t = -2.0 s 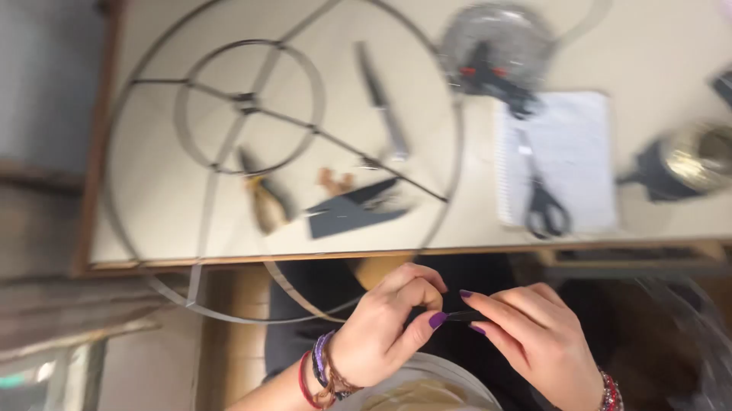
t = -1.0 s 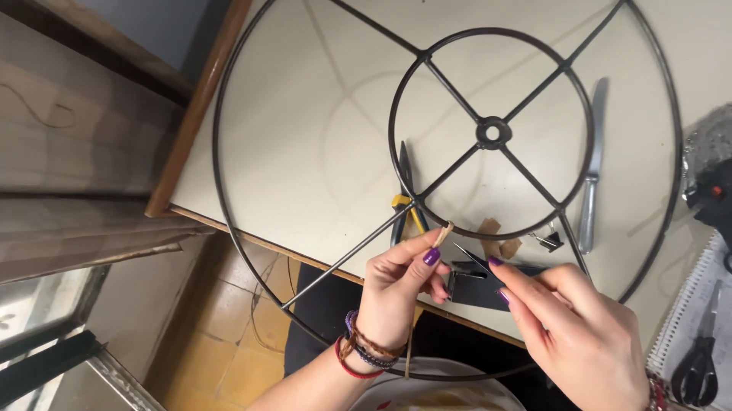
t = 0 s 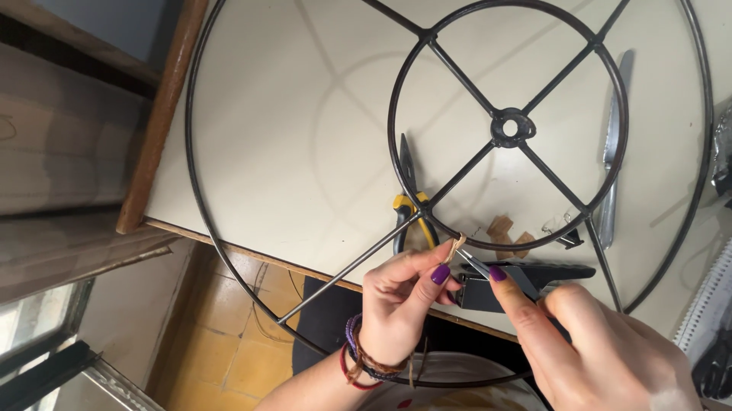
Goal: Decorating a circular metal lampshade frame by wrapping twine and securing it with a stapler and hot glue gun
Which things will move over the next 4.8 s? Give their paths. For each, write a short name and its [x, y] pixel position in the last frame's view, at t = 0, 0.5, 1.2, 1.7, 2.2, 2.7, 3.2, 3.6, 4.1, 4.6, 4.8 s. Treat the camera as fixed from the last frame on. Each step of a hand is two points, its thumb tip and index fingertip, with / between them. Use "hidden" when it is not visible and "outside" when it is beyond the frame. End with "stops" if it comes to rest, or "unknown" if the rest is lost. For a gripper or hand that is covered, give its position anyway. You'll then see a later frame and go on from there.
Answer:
black metal tweezers: [483, 269] [490, 267] [481, 263] [479, 261] [484, 262] [520, 273] [524, 273] [518, 269] [523, 273] [520, 272] [478, 264]
right hand: [564, 305]/[503, 274] [530, 296]/[506, 271] [537, 305]/[501, 270] [541, 316]/[499, 268] [527, 294]/[504, 266] [532, 282]/[500, 259] [530, 276]/[499, 261] [531, 276]/[501, 268] [533, 283]/[500, 267] [531, 282]/[498, 262] [529, 317]/[496, 262]

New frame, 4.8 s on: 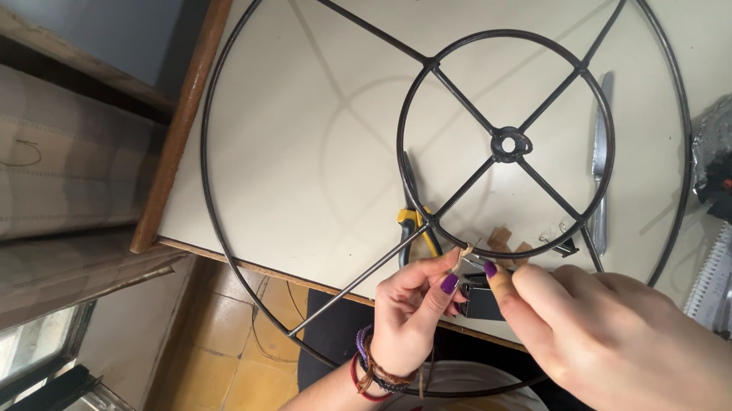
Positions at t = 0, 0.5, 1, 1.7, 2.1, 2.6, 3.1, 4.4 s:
black metal tweezers: [483, 267] [486, 266] [484, 267] [516, 279] [488, 272] [488, 272] [488, 277] [538, 135]
tan twine strand: [459, 263] [459, 264] [458, 265] [459, 266] [466, 259] [466, 258] [463, 259] [446, 252]
left hand: [450, 282]/[458, 256] [453, 283]/[459, 255] [451, 284]/[459, 256] [459, 283]/[459, 254] [461, 270]/[463, 265] [459, 269]/[465, 265] [457, 268]/[458, 272] [442, 273]/[447, 253]
right hand: [533, 316]/[499, 265] [539, 314]/[509, 271] [548, 329]/[496, 267] [527, 302]/[518, 270] [544, 311]/[519, 282] [514, 303]/[510, 280] [508, 298]/[511, 277] [637, 259]/[617, 232]

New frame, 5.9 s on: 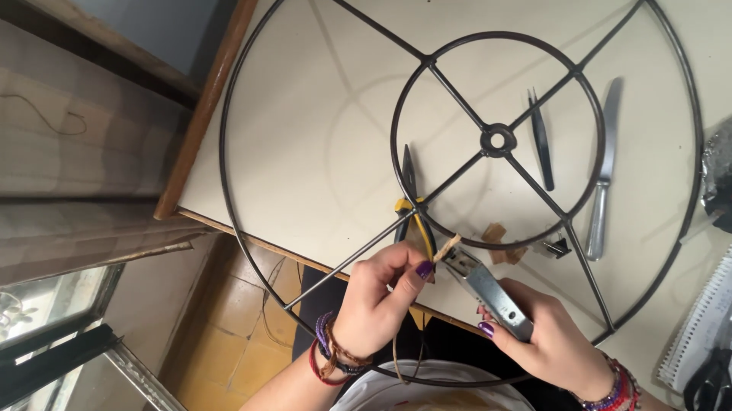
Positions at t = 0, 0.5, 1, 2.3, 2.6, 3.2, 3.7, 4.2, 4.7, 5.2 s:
tan twine strand: [443, 250] [435, 251] [435, 250] [433, 249] [430, 248] [438, 251] [438, 249] [438, 249] [415, 297] [436, 298]
left hand: [424, 265]/[429, 279] [417, 265]/[425, 271] [416, 262]/[426, 269] [415, 260]/[423, 269] [417, 260]/[423, 272] [420, 265]/[432, 254] [429, 266]/[438, 241] [429, 265]/[439, 243] [425, 269]/[438, 254] [433, 286]/[458, 235]
right hand: [488, 325]/[487, 320] [484, 319]/[473, 280] [487, 316]/[476, 274] [496, 316]/[492, 270] [498, 305]/[492, 272] [498, 340]/[510, 274] [485, 321]/[517, 266] [482, 314]/[514, 263] stops

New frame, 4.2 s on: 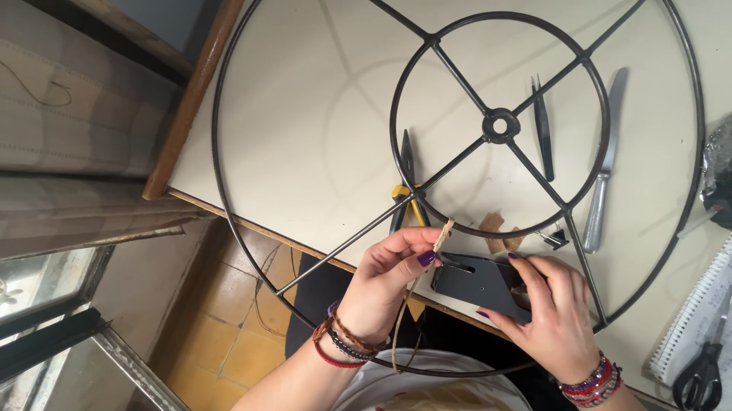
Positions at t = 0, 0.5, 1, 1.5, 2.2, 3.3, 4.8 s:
tan twine strand: [439, 242] [414, 291] [439, 291] [396, 269] [381, 284] [420, 225] [434, 220]
yellow and black needle-nose pliers: [408, 193] [408, 193] [408, 193] [408, 193] [408, 193] [417, 224] [496, 290]
left hand: [430, 258]/[441, 236] [426, 263]/[439, 247] [438, 280]/[464, 227] [410, 204]/[447, 165] [410, 331]/[415, 285] [406, 239]/[426, 241] [418, 233]/[421, 228]
right hand: [481, 309]/[515, 258] [482, 306]/[514, 257] [483, 305]/[515, 255] [480, 305]/[514, 256] [482, 307]/[515, 254] [424, 271]/[443, 244] [521, 333]/[525, 291]

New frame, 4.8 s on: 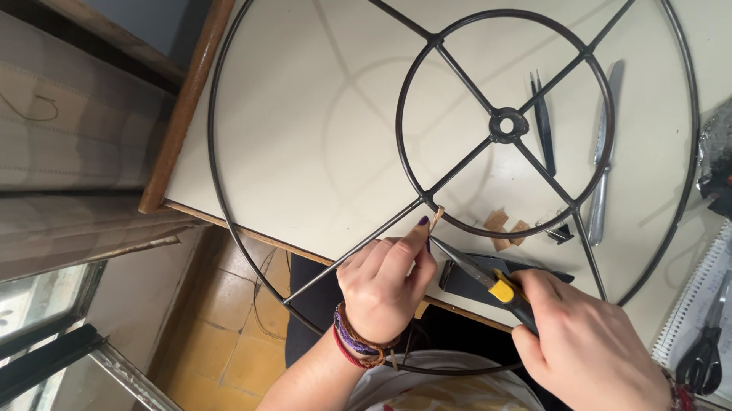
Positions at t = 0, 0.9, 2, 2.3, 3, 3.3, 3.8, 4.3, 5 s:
tan twine strand: [435, 220] [431, 226] [422, 303] [422, 303] [448, 246] [454, 248] stops
dark gray plier stapler: [492, 284] [492, 284] [492, 284] [492, 284] [512, 300] [548, 330] [517, 284] [492, 266] [485, 267]
yellow and black needle-nose pliers: [498, 287] [488, 272] [424, 232] [397, 193] [382, 196] stops
left hand: [419, 235]/[423, 230] [420, 246]/[431, 235] [406, 284]/[419, 268] [410, 290]/[416, 288] [431, 262]/[445, 273] [438, 264]/[448, 286] [439, 264]/[447, 289] [433, 268]/[454, 269] [432, 268]/[443, 271]
right hand: [523, 327]/[525, 285] [510, 302]/[493, 266] [446, 266]/[447, 214] [402, 225]/[414, 188] [500, 323]/[523, 266] [557, 351]/[506, 326] [516, 309]/[508, 269] [505, 297]/[489, 260] [509, 302]/[494, 257]

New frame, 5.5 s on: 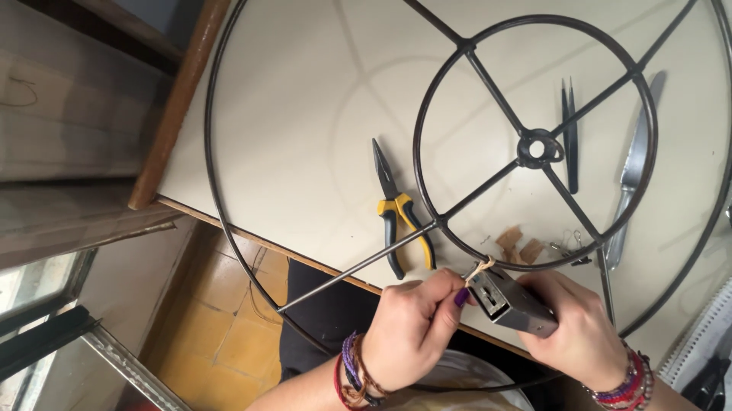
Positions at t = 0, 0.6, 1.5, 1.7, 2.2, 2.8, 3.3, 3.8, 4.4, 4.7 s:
dark gray plier stapler: [512, 303] [531, 330] [520, 342] stops
left hand: [455, 296]/[466, 305] [459, 295]/[476, 272] [466, 289]/[478, 277] [462, 290]/[470, 281] [468, 295]/[482, 287] [469, 291]/[477, 279] [482, 275]/[479, 284] [485, 273]/[481, 287] [481, 276]/[477, 284] [471, 273]/[475, 289]
right hand: [523, 307]/[518, 288] [517, 342]/[529, 288] [505, 331]/[525, 283] [516, 302]/[532, 279] [492, 287]/[503, 266] [514, 285]/[509, 274] [490, 273]/[487, 264] [495, 269]/[490, 253] [498, 275]/[497, 273] [497, 310]/[503, 315]

